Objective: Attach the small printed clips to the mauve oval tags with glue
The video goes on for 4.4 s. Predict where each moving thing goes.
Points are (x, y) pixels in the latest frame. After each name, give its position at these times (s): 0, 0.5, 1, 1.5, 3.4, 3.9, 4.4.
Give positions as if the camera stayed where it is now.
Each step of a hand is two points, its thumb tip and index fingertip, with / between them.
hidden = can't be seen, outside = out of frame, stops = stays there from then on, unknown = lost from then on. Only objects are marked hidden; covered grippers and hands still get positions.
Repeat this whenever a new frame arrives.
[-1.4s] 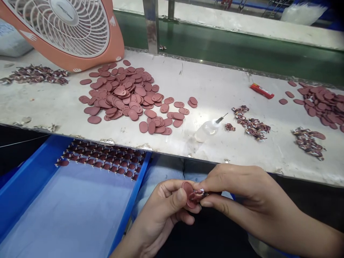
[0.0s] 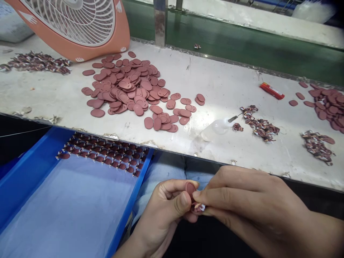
mauve oval tag: (191, 192) (189, 188) (184, 187) (180, 186) (59, 164) (59, 163) hidden
small printed clip: (198, 208) (195, 193) (190, 191) (186, 194) (64, 162) (66, 161) hidden
left hand: (192, 191)/(195, 189) (186, 184)/(195, 187) (178, 181)/(193, 183) (183, 188)/(187, 182) (65, 162)/(59, 162) (64, 158)/(56, 157) (108, 137)/(101, 120)
right hand: (206, 205)/(201, 213) (209, 201)/(196, 184) (199, 198)/(187, 185) (192, 198)/(186, 198) unknown

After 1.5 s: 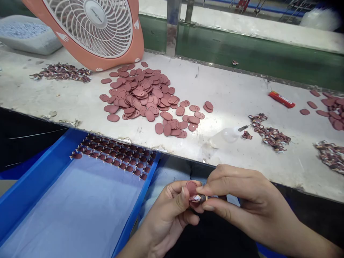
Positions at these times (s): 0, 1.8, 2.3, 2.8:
mauve oval tag: (192, 191) (73, 163) (74, 161) hidden
small printed clip: (198, 199) (78, 161) (79, 161) hidden
left hand: (194, 193)/(197, 188) (78, 161)/(73, 161) (78, 158)/(71, 156) (121, 140)/(116, 124)

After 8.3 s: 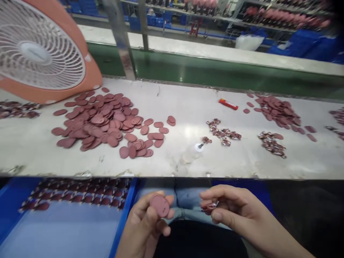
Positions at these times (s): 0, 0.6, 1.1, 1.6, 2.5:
mauve oval tag: hidden (161, 224) (161, 223) (157, 224) (155, 220)
small printed clip: (210, 206) (167, 220) (165, 223) (163, 229) (159, 227)
right hand: (209, 210)/(202, 196) (172, 224)/(162, 222) (171, 223)/(164, 225) (168, 234)/(158, 234) (163, 232)/(156, 232)

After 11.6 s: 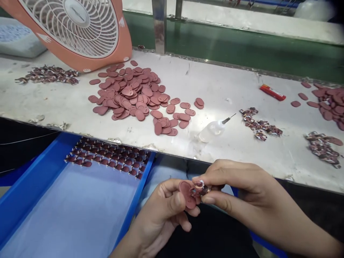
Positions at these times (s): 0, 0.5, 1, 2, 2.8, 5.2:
mauve oval tag: (187, 194) (185, 192) (184, 193) (180, 200) (173, 190) (86, 170)
small printed clip: (200, 188) (194, 192) (192, 195) (193, 221) (181, 197) (91, 169)
left hand: (185, 194)/(190, 198) (182, 194)/(188, 194) (181, 192)/(188, 192) (187, 213)/(188, 199) (169, 190)/(182, 190) (91, 168)/(85, 168)
right hand: (202, 196)/(191, 187) (198, 195)/(189, 195) (202, 196)/(188, 200) (200, 212)/(187, 212) (189, 199)/(178, 194) unknown

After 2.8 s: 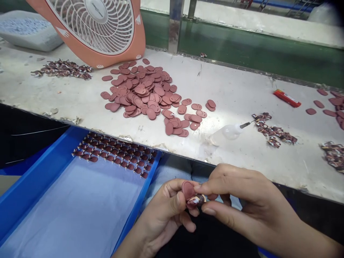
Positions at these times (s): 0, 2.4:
mauve oval tag: (189, 192) (92, 165)
small printed clip: (197, 201) (97, 164)
left hand: (185, 192)/(196, 193) (97, 163)/(91, 163)

